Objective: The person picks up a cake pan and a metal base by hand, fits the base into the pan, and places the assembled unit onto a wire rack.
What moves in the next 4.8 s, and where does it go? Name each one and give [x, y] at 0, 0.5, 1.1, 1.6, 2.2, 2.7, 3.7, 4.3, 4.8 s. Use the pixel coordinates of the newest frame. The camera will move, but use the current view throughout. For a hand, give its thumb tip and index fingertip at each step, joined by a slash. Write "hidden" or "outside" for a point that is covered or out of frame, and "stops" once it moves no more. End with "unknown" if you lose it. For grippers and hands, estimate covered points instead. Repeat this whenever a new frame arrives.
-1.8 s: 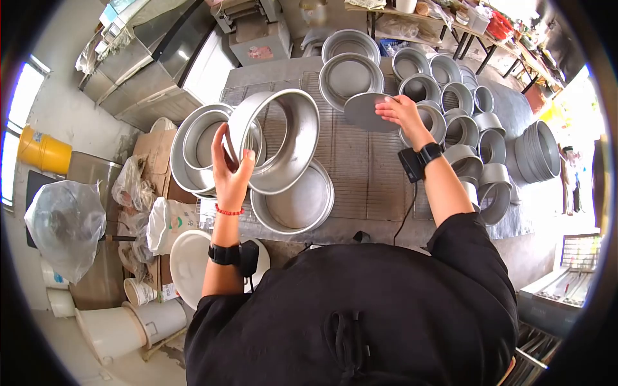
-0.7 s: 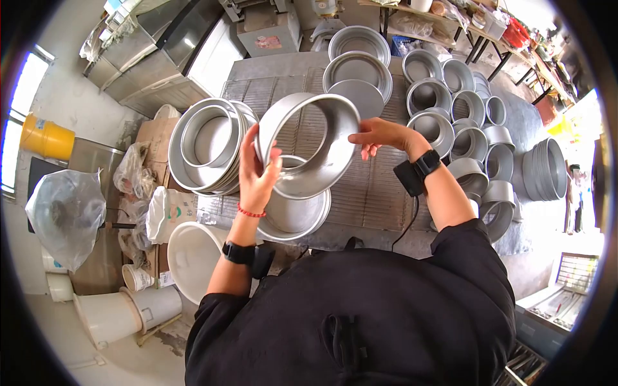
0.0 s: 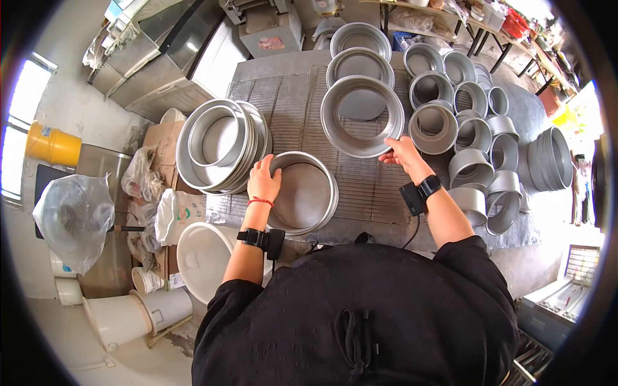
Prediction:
round aluminum cake pan ring: [296, 192] [296, 192] [296, 192] [298, 197] [304, 203] [321, 204] [355, 175] [309, 153] [293, 164]
flat round metal base: [298, 195] [298, 195] [298, 195] [298, 199] [304, 208] [320, 202] [356, 188] [405, 196] [389, 175]
left hand: [279, 172]/[270, 156] [269, 185]/[260, 167] [267, 186]/[258, 168] [266, 183]/[261, 178] [271, 181]/[272, 168] [272, 189]/[290, 180] [345, 214]/[350, 171] [285, 164]/[262, 137] [245, 171]/[255, 163]
right hand: [386, 139]/[384, 143] [380, 140]/[378, 141] [381, 161]/[381, 161] [329, 207]/[342, 204] [346, 213]/[354, 202] [372, 205]/[379, 193] [386, 202]/[372, 188] [419, 208]/[427, 188] [408, 180]/[410, 168]

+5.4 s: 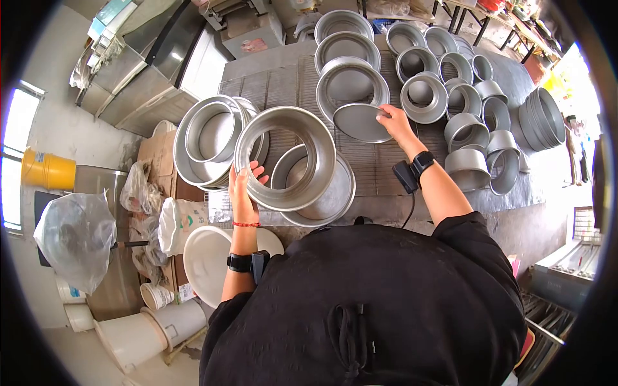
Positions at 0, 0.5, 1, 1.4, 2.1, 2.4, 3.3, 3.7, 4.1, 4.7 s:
round aluminum cake pan ring: [285, 158] [288, 163] [298, 161] [353, 138] [361, 135] [349, 139] [385, 139] stops
round aluminum cake pan ring: [312, 185] [312, 185] [312, 185] [312, 185] [283, 187] [271, 190] [260, 178] [319, 166] [337, 162] [344, 131]
flat round metal base: [314, 189] [314, 189] [314, 189] [314, 189] [287, 190] [277, 193] [263, 178] [318, 166] [327, 163] [367, 165]
left hand: [242, 169]/[242, 157] [243, 174]/[246, 162] [255, 170]/[257, 156] [292, 164]/[272, 145] [253, 192]/[241, 191] [242, 199]/[232, 201] [220, 186]/[218, 189] [265, 160]/[265, 159] [300, 159]/[292, 137] [332, 165]/[309, 119]
right hand: [378, 117]/[377, 106] [368, 113]/[364, 103] [362, 132]/[366, 126] [399, 148]/[397, 149] [395, 150]/[394, 145] [385, 149]/[387, 142] [403, 155]/[404, 150] [362, 162]/[364, 144] [382, 157]/[380, 153] [397, 168]/[393, 156]

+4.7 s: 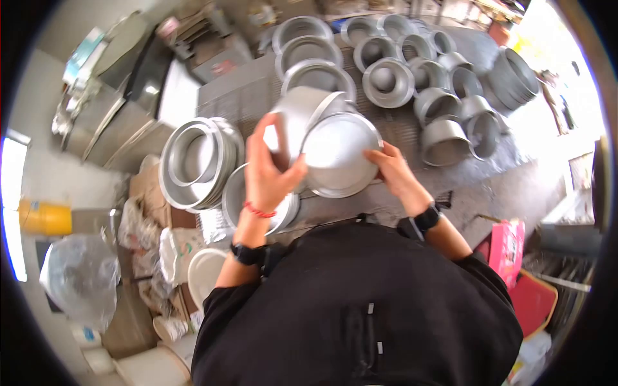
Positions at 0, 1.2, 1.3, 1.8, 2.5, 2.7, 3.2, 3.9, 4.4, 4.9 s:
round aluminum cake pan ring: [304, 123] [295, 158] [296, 158] [294, 163] [298, 160] [299, 159] [297, 158] [298, 157] [345, 149] [402, 78]
flat round metal base: [340, 154] [390, 98] [390, 96] [393, 91] stops
left hand: [299, 156]/[270, 117] [271, 170]/[247, 140] [271, 171]/[247, 141] [271, 174]/[247, 147] [275, 170]/[252, 141] [275, 169]/[253, 140] [275, 167]/[252, 139] [275, 165]/[253, 137] [317, 152]/[295, 117] [303, 156]/[300, 143]
right hand: [367, 150]/[362, 140] [400, 79]/[401, 84] [399, 78]/[400, 81] [406, 83]/[413, 71] [407, 85]/[408, 71] [404, 83]/[407, 71] [402, 81]/[410, 72] [404, 81]/[404, 65] [382, 117]/[375, 110] [438, 77]/[439, 73]

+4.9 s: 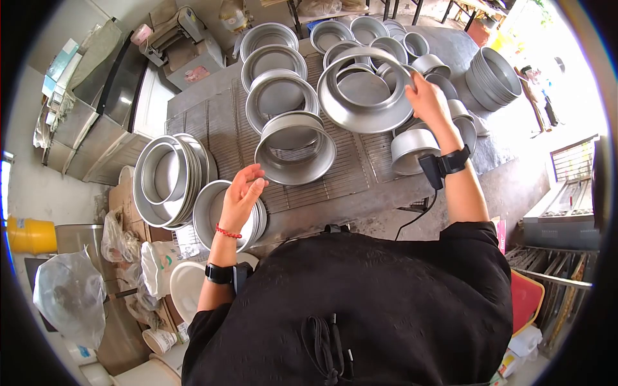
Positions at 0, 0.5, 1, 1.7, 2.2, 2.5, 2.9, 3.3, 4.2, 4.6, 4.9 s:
round aluminum cake pan ring: [367, 90] [357, 116] [364, 104] stops
round aluminum cake pan ring: [227, 216] [227, 216] [227, 216] [223, 221] [200, 214] [167, 211] [147, 189] [152, 191] [178, 169] stops
flat round metal base: [230, 218] [230, 218] [230, 218] [210, 231] [180, 232] [175, 228] [192, 207] [195, 136] [204, 84] [211, 84] [217, 80]
left hand: [261, 181]/[259, 165] [245, 191]/[240, 181] [208, 224]/[191, 219] [203, 234]/[198, 239] [171, 221]/[178, 209] [170, 228]/[142, 197] [165, 209]/[126, 190] [146, 201]/[127, 187] [173, 199]/[151, 176] [171, 204]/[151, 185] [170, 204]/[151, 187]
right hand: [406, 87]/[408, 82] [388, 106]/[388, 96] [384, 98]/[390, 84] [248, 210]/[251, 196] [228, 199]/[232, 186] [224, 195]/[243, 179] [210, 192]/[218, 180] [208, 115]/[208, 105] [202, 71]/[207, 71] [208, 71]/[213, 69] [215, 74]/[226, 60]

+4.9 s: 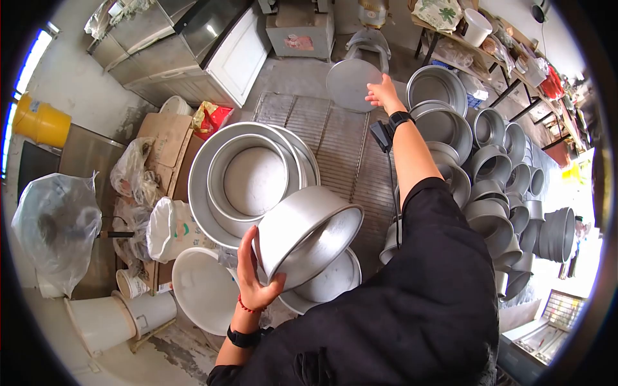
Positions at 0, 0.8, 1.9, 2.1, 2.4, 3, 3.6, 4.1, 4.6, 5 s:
round aluminum cake pan ring: [309, 234] [310, 220] [348, 95] [350, 95] [348, 97] [350, 90] stops
round aluminum cake pan ring: [322, 281] [322, 281] [322, 281] [322, 281] [322, 281] [317, 277] [319, 282] [325, 284] [316, 305] [237, 252]
flat round metal base: [323, 282] [323, 282] [323, 282] [323, 282] [323, 282] [319, 271] [322, 271] [317, 261] [351, 258] [402, 213]
left hand: [281, 275]/[250, 229] [279, 250]/[255, 204] [295, 212]/[278, 189] [294, 214]/[279, 193] [287, 224]/[280, 208] [281, 274]/[269, 272] [279, 274]/[270, 272] [288, 297]/[278, 248] [310, 303]/[268, 285] [220, 255]/[180, 219]
right hand: [369, 86]/[384, 75] [349, 76]/[361, 70] [376, 109]/[373, 110] [377, 109]/[375, 110] [369, 101]/[381, 92] [347, 265]/[356, 249] [361, 266]/[366, 257] [371, 270]/[389, 248] [378, 289]/[367, 271] [430, 231]/[437, 192]

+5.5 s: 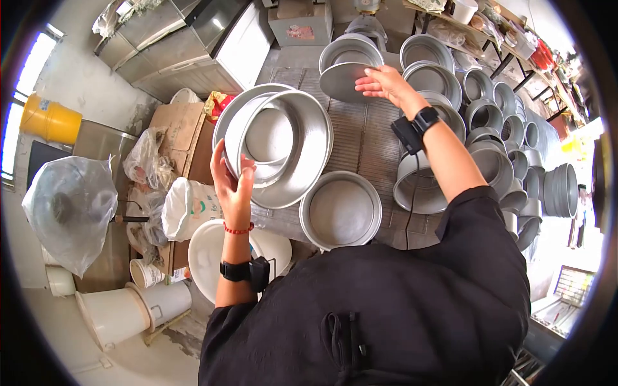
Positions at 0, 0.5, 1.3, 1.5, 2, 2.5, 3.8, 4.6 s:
round aluminum cake pan ring: [278, 150] [282, 152] [291, 155] [293, 156] [295, 160] [300, 160] [303, 164] [361, 106]
left hand: [249, 168]/[222, 142] [255, 174]/[230, 148] [263, 175]/[239, 149] [264, 176]/[241, 150] [266, 179]/[243, 153] [270, 177]/[246, 150] [270, 181]/[249, 153] [308, 214]/[292, 207]
right hand: [367, 68]/[365, 73] [352, 71]/[352, 76] [361, 81]/[365, 77] [361, 81]/[361, 82] [360, 80]/[362, 84] [361, 84]/[367, 87] [340, 105]/[344, 113] [398, 99]/[398, 99]

